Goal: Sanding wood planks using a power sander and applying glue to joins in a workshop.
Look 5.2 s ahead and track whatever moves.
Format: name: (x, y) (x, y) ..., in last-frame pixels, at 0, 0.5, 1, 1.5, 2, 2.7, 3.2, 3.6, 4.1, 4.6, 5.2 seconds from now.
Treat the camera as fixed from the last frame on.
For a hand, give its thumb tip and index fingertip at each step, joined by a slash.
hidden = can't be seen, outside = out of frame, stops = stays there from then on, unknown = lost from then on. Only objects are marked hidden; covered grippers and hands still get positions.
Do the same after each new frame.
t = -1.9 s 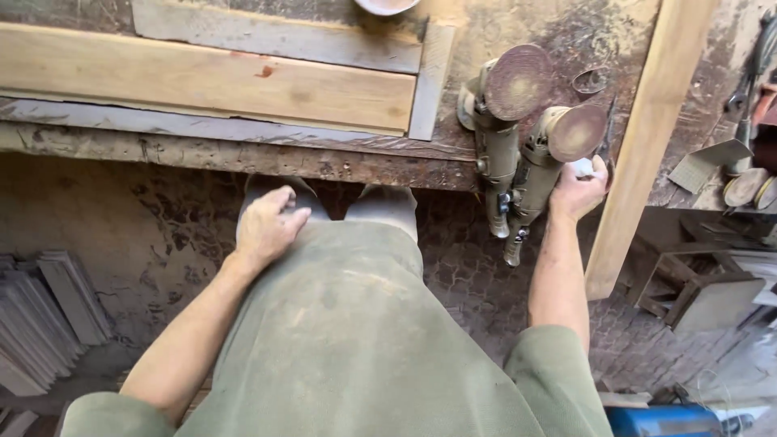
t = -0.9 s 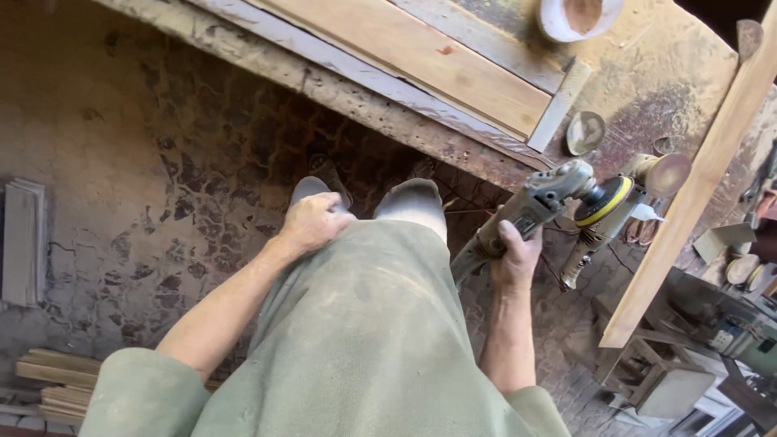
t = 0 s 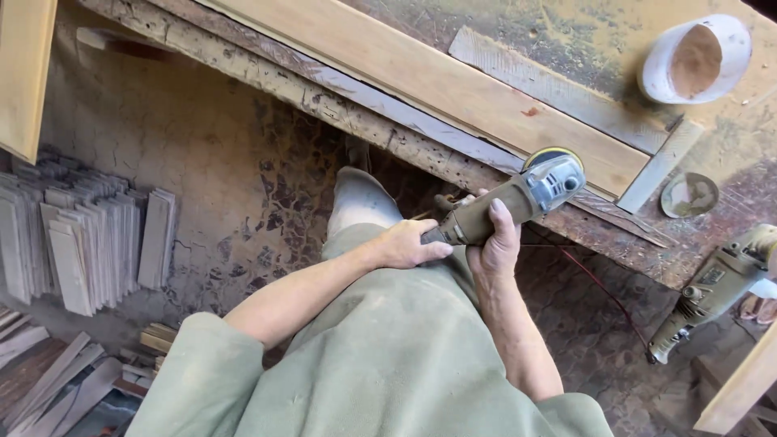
olive-green disc sander with yellow pad: (507, 204) (356, 105) (531, 166) (433, 120) (468, 126) (422, 124) (591, 188) (464, 134) (511, 162) (468, 157) (510, 163)
left hand: (449, 251)/(433, 240) (340, 171)/(336, 190) (489, 204)/(462, 201) (430, 178)/(418, 196) (445, 180)/(421, 186) (427, 183)/(411, 203) (564, 215)/(524, 209) (453, 189)/(427, 196) (491, 211)/(461, 205) (464, 211)/(436, 216) (464, 191)/(437, 191)
right hand: (492, 201)/(497, 194) (339, 111)/(354, 104) (524, 157)/(520, 148) (434, 125)/(445, 114) (455, 128)/(456, 120) (423, 131)/(437, 120) (595, 186)/(589, 169) (457, 132)/(464, 120) (513, 165)/(512, 154) (467, 168)/(475, 152) (502, 162)/(505, 146)

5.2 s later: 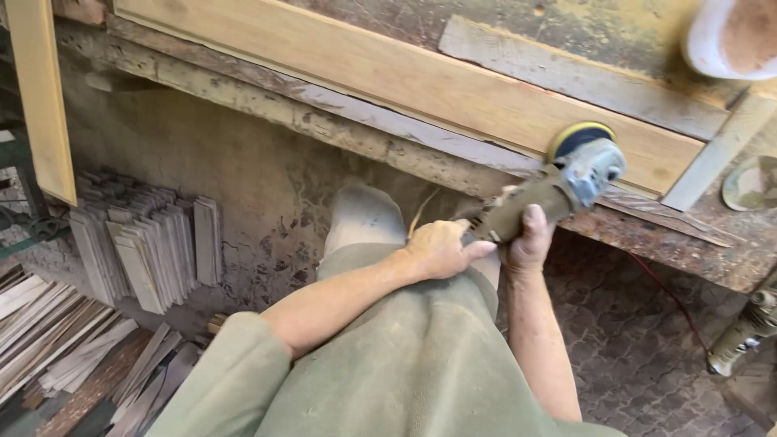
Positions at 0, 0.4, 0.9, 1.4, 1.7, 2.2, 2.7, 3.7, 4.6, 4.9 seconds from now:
olive-green disc sander with yellow pad: (544, 194) (361, 119) (121, 57) (294, 99) (176, 56) (185, 62) (407, 163) outside outside outside
olive-green disc sander with yellow pad: (753, 322) (753, 322) (753, 322) (753, 322) (753, 322) (753, 322) (753, 322) (753, 322) outside outside
left hand: (492, 246)/(466, 236) (310, 182)/(307, 194) (150, 142)/(163, 176) (230, 159)/(235, 178) (164, 130)/(184, 170) (189, 155)/(197, 175) (368, 240)/(355, 240) (463, 261)/(446, 255) (452, 265)/(433, 251) (454, 271)/(437, 251)
right hand: (532, 208)/(535, 187) (357, 133)/(364, 120) (78, 79)/(106, 65) (287, 108)/(297, 112) (153, 82)/(169, 69) (141, 82)/(179, 67) (371, 181)/(392, 166) outside outside (688, 431)/(693, 407)

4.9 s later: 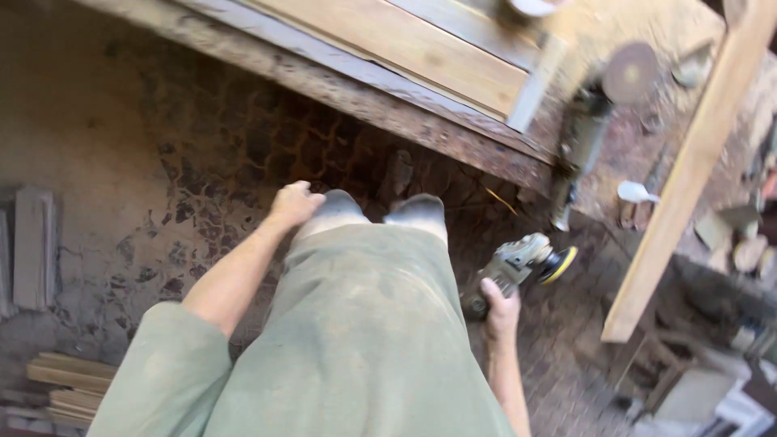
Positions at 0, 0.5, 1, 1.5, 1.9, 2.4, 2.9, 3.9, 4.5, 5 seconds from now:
olive-green disc sander with yellow pad: (507, 272) (411, 199) (335, 146) (322, 147) (222, 39) outside (241, 70) (331, 99) (490, 163) (371, 124)
left hand: (319, 199)/(306, 189) (338, 230)/(334, 216) (202, 129)/(197, 122) outside outside (112, 60)/(97, 43) (245, 162)/(234, 163) (324, 165)/(327, 200) (443, 197)/(422, 202) (346, 189)/(339, 201)
right hand: (488, 284)/(493, 272) (391, 235)/(398, 191) (313, 182)/(330, 153) (285, 180)/(313, 166) (159, 61)/(223, 44) outside (194, 65)/(223, 58) (311, 103)/(324, 97) (476, 163)/(464, 154) (351, 132)/(361, 122)

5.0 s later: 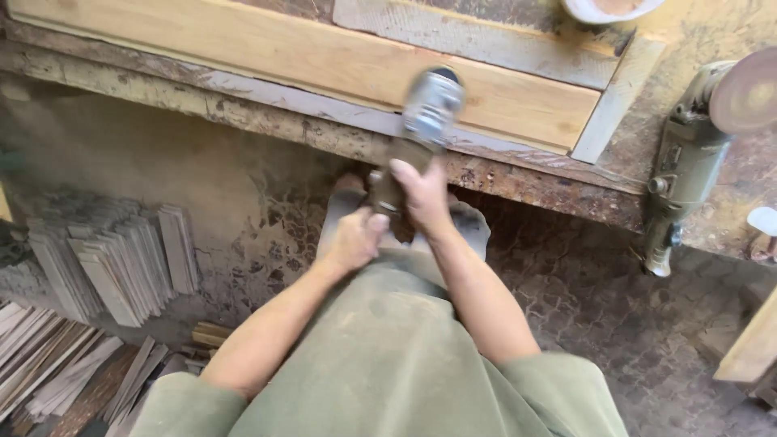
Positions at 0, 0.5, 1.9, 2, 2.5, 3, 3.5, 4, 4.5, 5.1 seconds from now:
olive-green disc sander with yellow pad: (416, 143) (371, 132) outside outside (76, 3) (3, 12) (443, 90) (260, 89) outside (319, 119)
left hand: (388, 220)/(383, 229) (322, 196)/(318, 209) outside outside (44, 90)/(81, 126) (12, 108)/(46, 151) (367, 158)/(357, 171) (190, 152)/(219, 160) outside/(25, 150) (279, 195)/(285, 215)
right hand: (389, 166)/(402, 149) (356, 146)/(363, 130) outside outside (58, 34)/(70, 34) outside/(3, 18) (450, 97)/(435, 91) (260, 94)/(264, 93) outside (316, 119)/(316, 122)

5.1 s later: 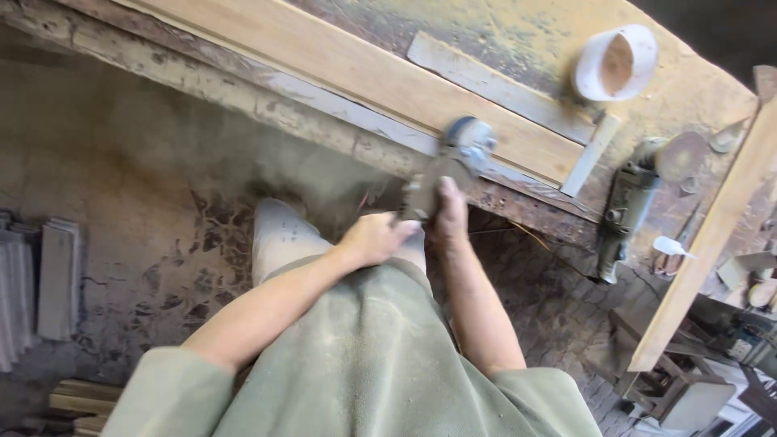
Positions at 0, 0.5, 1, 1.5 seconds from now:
olive-green disc sander with yellow pad: (446, 174) (552, 285) (687, 376) (654, 256)
left hand: (415, 225)/(392, 242) (488, 325)/(484, 307) (566, 407)/(568, 391) (476, 277)/(464, 263)
right hand: (442, 173)/(429, 174) (546, 288)/(547, 278) (643, 407)/(672, 336) (658, 243)/(702, 236)

